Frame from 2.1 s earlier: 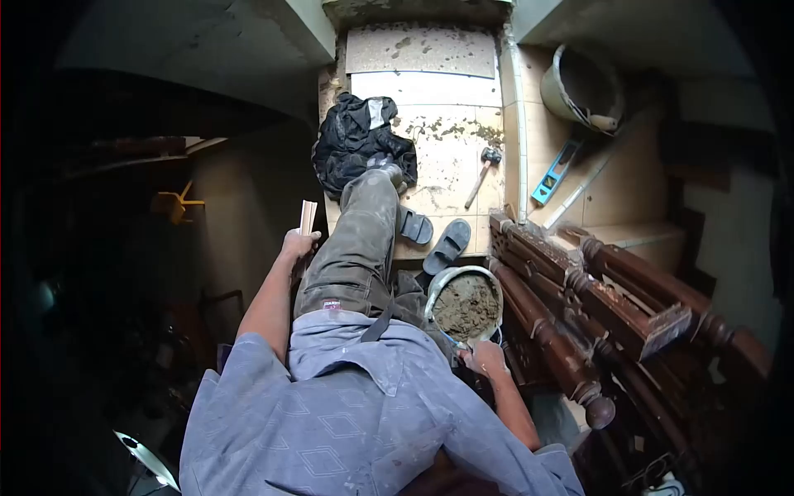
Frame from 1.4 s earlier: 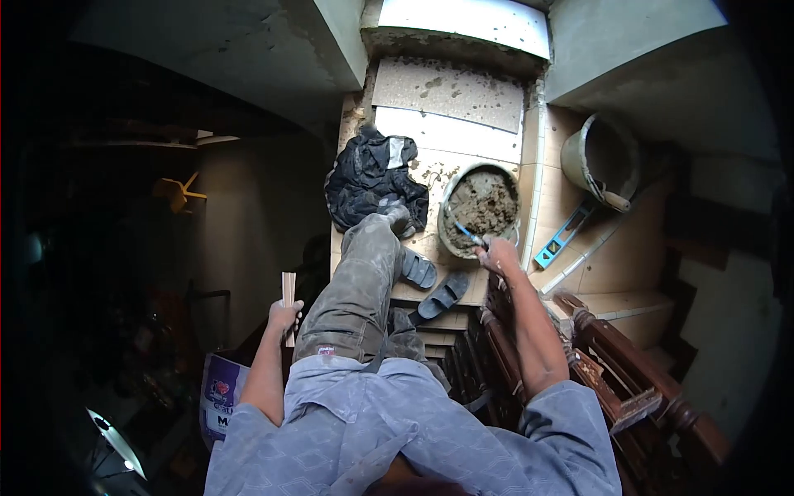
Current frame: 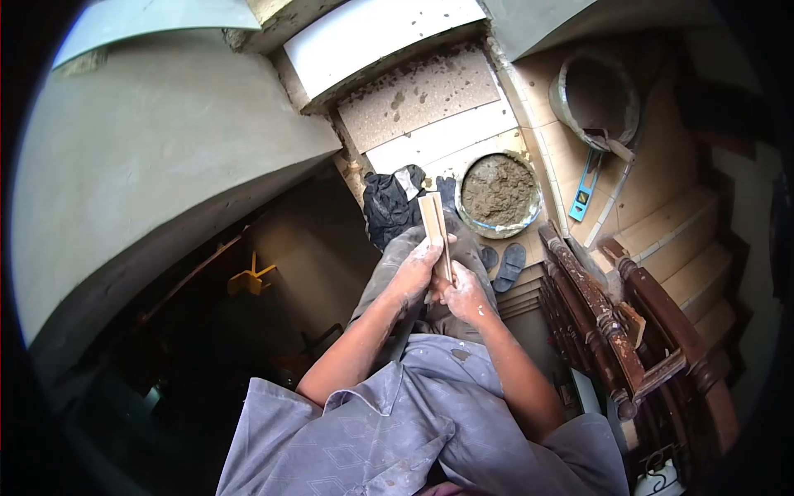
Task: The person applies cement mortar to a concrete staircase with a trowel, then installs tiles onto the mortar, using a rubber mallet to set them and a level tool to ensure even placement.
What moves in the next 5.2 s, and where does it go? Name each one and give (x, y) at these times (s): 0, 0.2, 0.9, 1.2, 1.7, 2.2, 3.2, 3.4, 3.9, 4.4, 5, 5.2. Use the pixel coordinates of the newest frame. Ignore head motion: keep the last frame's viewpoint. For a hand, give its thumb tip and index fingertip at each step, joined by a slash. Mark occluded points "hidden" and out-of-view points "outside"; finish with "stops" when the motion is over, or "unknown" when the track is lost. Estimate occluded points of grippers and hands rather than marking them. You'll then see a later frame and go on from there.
narrow beige tile strips: (437, 236) (479, 215) (512, 158) (570, 173) (579, 158) (572, 157) stops
trowel with wooden handle: (608, 143) (608, 143) (608, 143) (608, 143) (608, 143) (608, 143) (608, 143) (611, 145) (641, 155) (519, 224) (513, 253) (513, 248)
left hand: (439, 243)/(453, 250) (464, 281)/(457, 273) (421, 306)/(421, 311) (394, 156)/(394, 159) (371, 127)/(371, 128) (302, 87)/(290, 86) (308, 76)/(293, 77) stops
right hand: (439, 278)/(437, 275) (476, 252)/(474, 254) (511, 176)/(506, 178) (561, 181)/(563, 183) (572, 167)/(580, 167) (565, 169)/(577, 170) (544, 198)/(556, 190) (595, 155)/(602, 140) (636, 197)/(646, 183) (513, 239)/(514, 245) (502, 253)/(500, 259) (495, 244)/(494, 250)

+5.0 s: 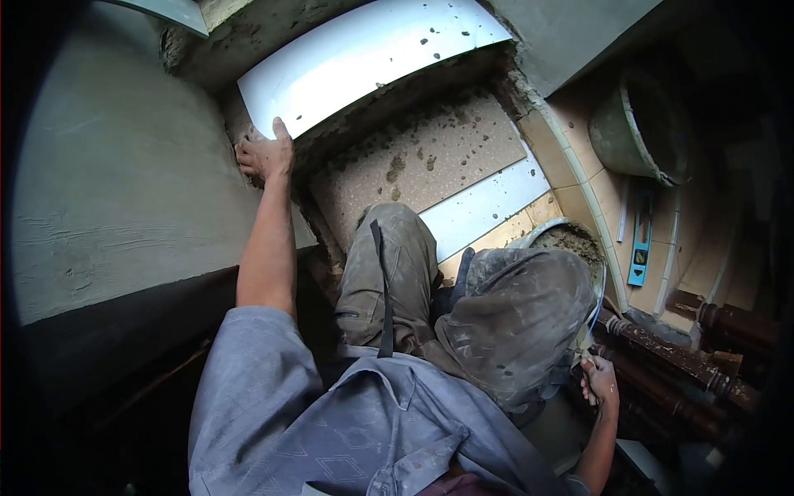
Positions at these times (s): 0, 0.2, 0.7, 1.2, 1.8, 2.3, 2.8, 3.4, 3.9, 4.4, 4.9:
trowel with wooden handle: (583, 353) (581, 347) (576, 354) (593, 331) (608, 284) (449, 212) (367, 181) (362, 162) (376, 120) (410, 112) (604, 305)
left hand: (278, 122)/(248, 128) (277, 122)/(248, 131) (275, 123)/(244, 131) (280, 109)/(248, 111) (278, 106)/(247, 114) (275, 105)/(243, 113) (267, 108)/(235, 114) unknown
right hand: (584, 360)/(582, 368) (573, 352)/(571, 359) (570, 369)/(568, 372) (595, 347)/(602, 338) (600, 334)/(614, 325) (477, 207)/(474, 194) (386, 170)/(398, 165) (370, 169)/(373, 158) (396, 129)/(392, 117) (430, 123)/(430, 110) (618, 325)/(626, 326)

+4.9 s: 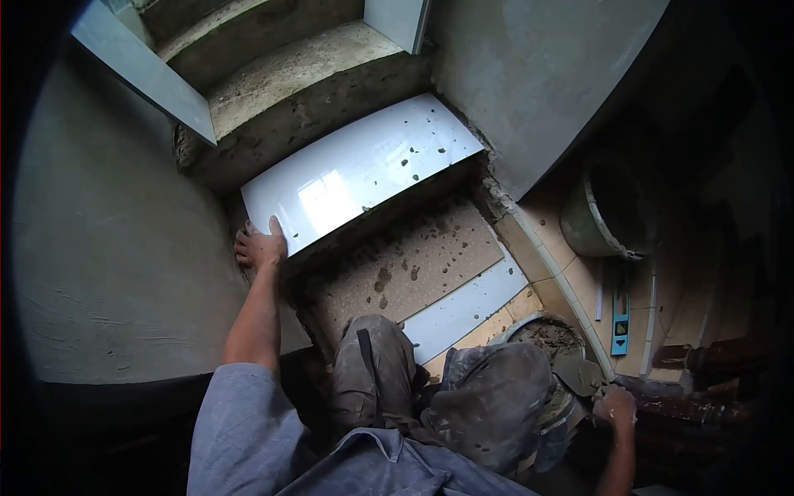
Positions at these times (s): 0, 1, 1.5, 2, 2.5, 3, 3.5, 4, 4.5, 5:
trowel with wooden handle: (586, 381) (556, 433) (530, 255) (466, 241) (451, 233) (433, 227) (430, 208) (397, 232) (380, 240) (389, 244)
right hand: (596, 398)/(605, 396) (554, 426)/(546, 434) (541, 272)/(535, 276) (443, 252)/(448, 249) (424, 240)/(430, 242) (429, 228)/(421, 234) (424, 208)/(419, 219) (380, 252)/(378, 258) (367, 253)/(367, 259) (389, 235)/(386, 239)

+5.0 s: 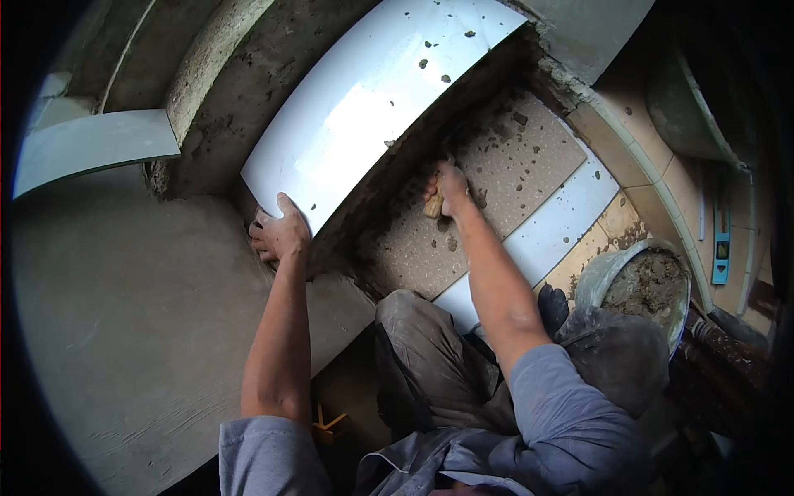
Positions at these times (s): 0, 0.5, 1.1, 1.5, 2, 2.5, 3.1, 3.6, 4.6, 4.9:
trowel with wooden handle: (439, 174) (387, 222) (701, 332) (665, 370) (650, 406) (593, 185) (448, 163) (458, 140) (499, 169) (466, 153)
right hand: (436, 161)/(434, 168) (373, 234)/(376, 242) (701, 382)/(715, 365) (657, 397)/(660, 393) (643, 401)/(644, 400) (590, 198)/(590, 205) (403, 187)/(437, 180) (417, 166)/(434, 155) (450, 189)/(458, 181) (460, 169)/(456, 174)

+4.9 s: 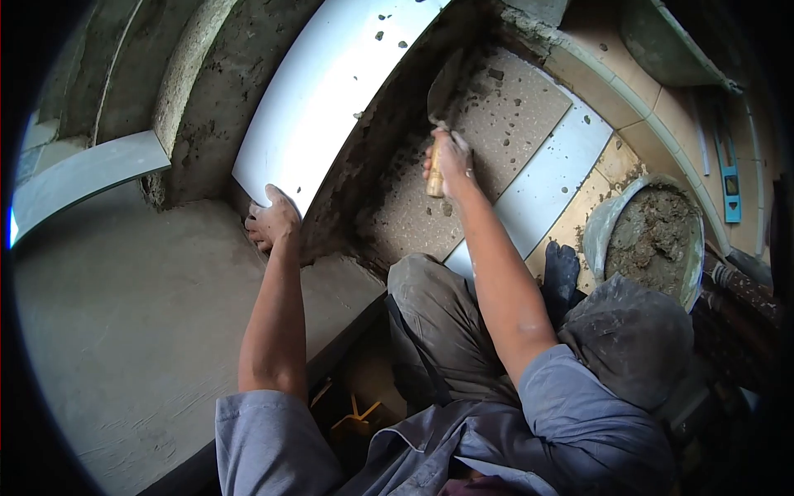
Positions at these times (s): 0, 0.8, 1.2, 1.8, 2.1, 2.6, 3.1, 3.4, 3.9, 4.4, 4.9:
trowel with wooden handle: (440, 114) (400, 140) (386, 159) (424, 104) (430, 95) (458, 62) (418, 109) (348, 218) hidden (699, 289) (690, 314)
right hand: (436, 130)/(434, 136) (380, 185)/(390, 189) (365, 183)/(371, 182) (404, 118)/(408, 120) (408, 134)/(417, 137) (443, 83)/(448, 84) (402, 127)/(408, 123) (334, 252)/(344, 253) unknown

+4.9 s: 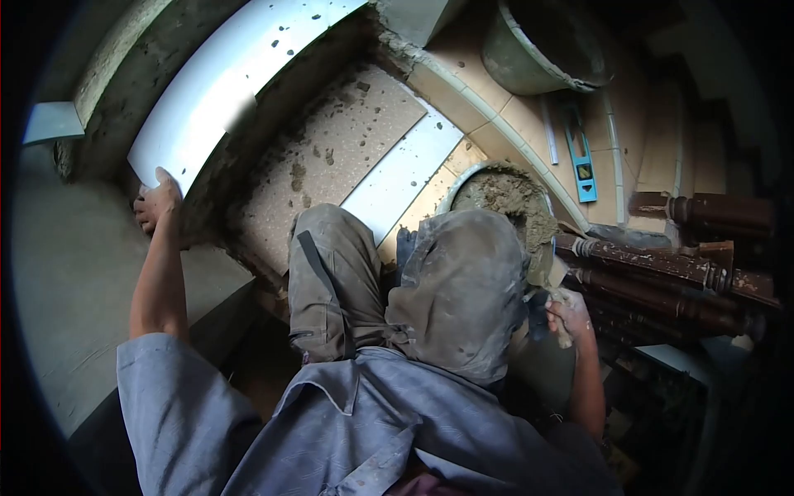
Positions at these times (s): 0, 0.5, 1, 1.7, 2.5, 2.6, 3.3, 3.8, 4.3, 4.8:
trowel with wooden handle: (546, 267) (466, 149) (302, 168) (296, 118) (297, 119) (287, 139) (260, 174) (256, 132) (565, 201) (553, 276)
right hand: (549, 304)/(550, 307) (497, 181)/(500, 166) (328, 147)/(331, 149) (316, 119)/(317, 111) (323, 113)/(316, 106) (316, 133)/(309, 126) (277, 174)/(279, 167) (280, 133)/(281, 122) (603, 215)/(608, 210) (565, 289)/(570, 295)

